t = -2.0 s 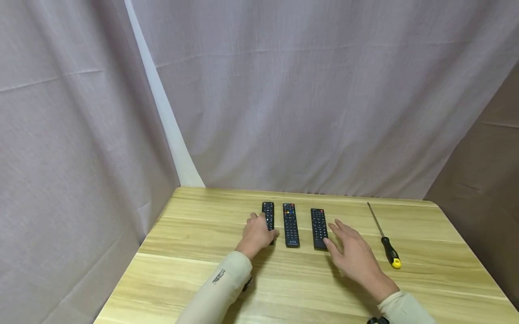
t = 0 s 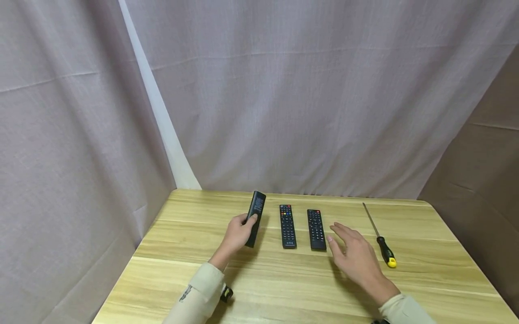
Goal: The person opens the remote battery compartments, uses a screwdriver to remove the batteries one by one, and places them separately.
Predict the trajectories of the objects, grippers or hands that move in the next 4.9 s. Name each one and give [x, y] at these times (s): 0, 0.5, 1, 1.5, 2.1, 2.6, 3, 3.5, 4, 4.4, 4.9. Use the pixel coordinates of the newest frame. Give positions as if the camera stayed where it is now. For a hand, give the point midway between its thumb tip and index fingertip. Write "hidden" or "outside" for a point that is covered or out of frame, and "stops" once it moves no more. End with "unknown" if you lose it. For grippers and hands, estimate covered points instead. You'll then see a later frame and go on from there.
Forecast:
black remote control: [255, 219] [247, 222] [247, 224] [249, 223] [253, 225] [261, 224] [261, 225] [263, 227] stops
black battery cover: [251, 238] [256, 237] [259, 238] [261, 237] [267, 238] [274, 237] [274, 236] [276, 240] stops
left hand: [266, 217] [260, 219] [260, 221] [261, 221] [264, 220] [272, 223] [273, 223] [275, 224] stops
right hand: [337, 231] [339, 233] [333, 233] [328, 233] [296, 232] [278, 231] [278, 235] stops

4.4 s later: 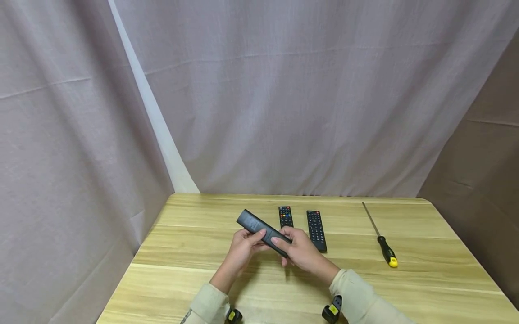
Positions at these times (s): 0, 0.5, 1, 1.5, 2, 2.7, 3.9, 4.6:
black remote control: [264, 233] [263, 233] [263, 232] [262, 232] [251, 228] [252, 229] [241, 231] [231, 232]
black battery cover: [279, 245] [279, 245] [279, 245] [279, 245] [269, 236] [271, 239] [278, 235] [276, 235]
left hand: [276, 229] [275, 229] [274, 228] [273, 227] [261, 225] [263, 226] [253, 229] [242, 230]
right hand: [281, 239] [280, 240] [281, 240] [281, 240] [288, 243] [286, 242] [294, 236] [289, 240]

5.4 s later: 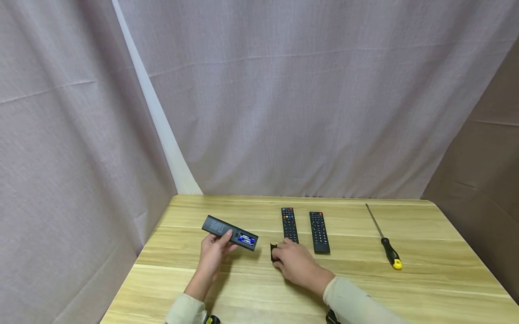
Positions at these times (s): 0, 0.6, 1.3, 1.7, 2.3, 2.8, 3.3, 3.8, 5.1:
black battery cover: [275, 252] [271, 252] [272, 250] [270, 248] [269, 241] stops
right hand: [282, 263] [282, 262] [283, 261] [281, 256] [279, 250] [279, 250] [280, 250] [318, 244] [370, 236]

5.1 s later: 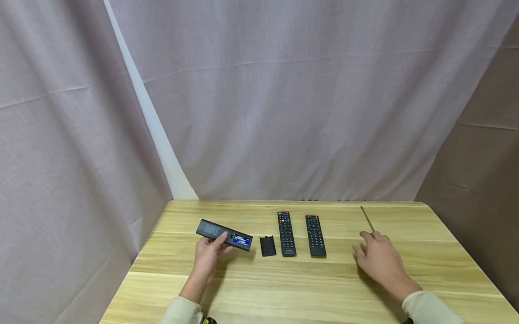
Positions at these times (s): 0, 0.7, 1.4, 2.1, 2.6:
black and yellow screwdriver: [379, 239] [380, 241] [377, 240] [347, 233] [310, 241]
right hand: [365, 239] [389, 250] [389, 251] [360, 240] [323, 243]

